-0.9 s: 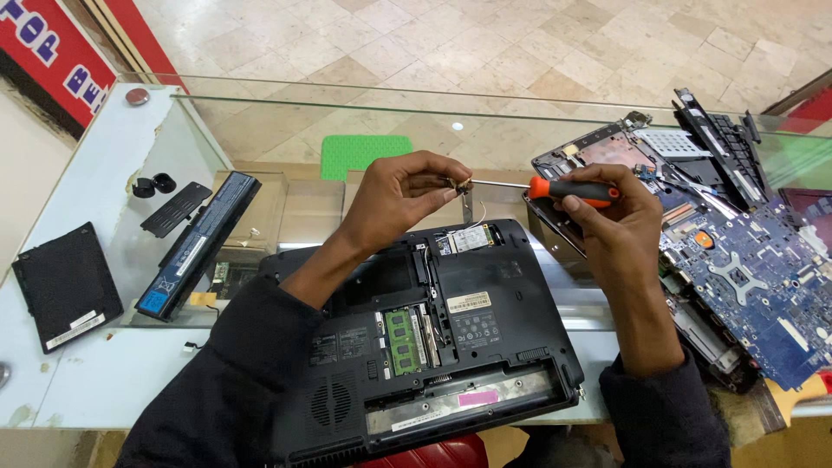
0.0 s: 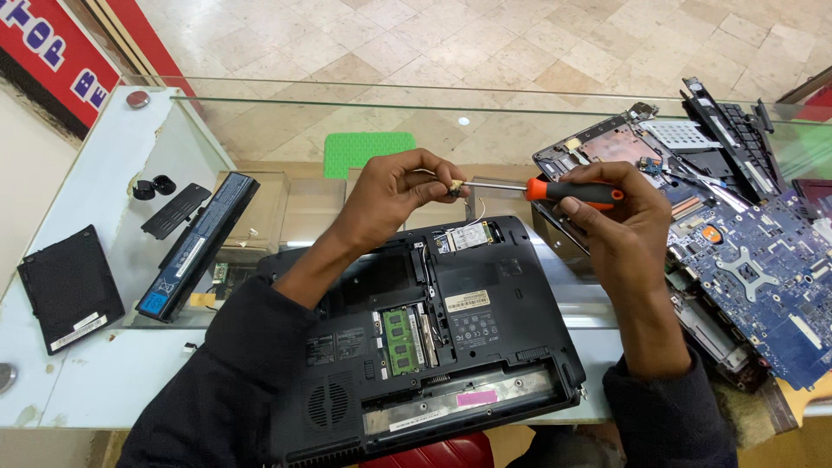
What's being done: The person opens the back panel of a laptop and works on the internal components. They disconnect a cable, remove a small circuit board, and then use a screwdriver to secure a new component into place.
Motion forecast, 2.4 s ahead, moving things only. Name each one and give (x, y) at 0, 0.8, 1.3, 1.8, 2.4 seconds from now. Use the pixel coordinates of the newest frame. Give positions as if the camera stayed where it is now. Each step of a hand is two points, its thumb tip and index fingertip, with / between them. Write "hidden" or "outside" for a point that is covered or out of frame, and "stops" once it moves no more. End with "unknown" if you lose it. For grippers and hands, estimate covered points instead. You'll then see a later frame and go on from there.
left hand: (453, 187)/(455, 182) (439, 179)/(425, 160) (439, 181)/(422, 159) (441, 177)/(439, 163) (441, 182)/(437, 166)
right hand: (564, 200)/(580, 179) (582, 203)/(592, 184) (580, 201)/(592, 181) (580, 198)/(588, 183) (589, 186)/(601, 181)

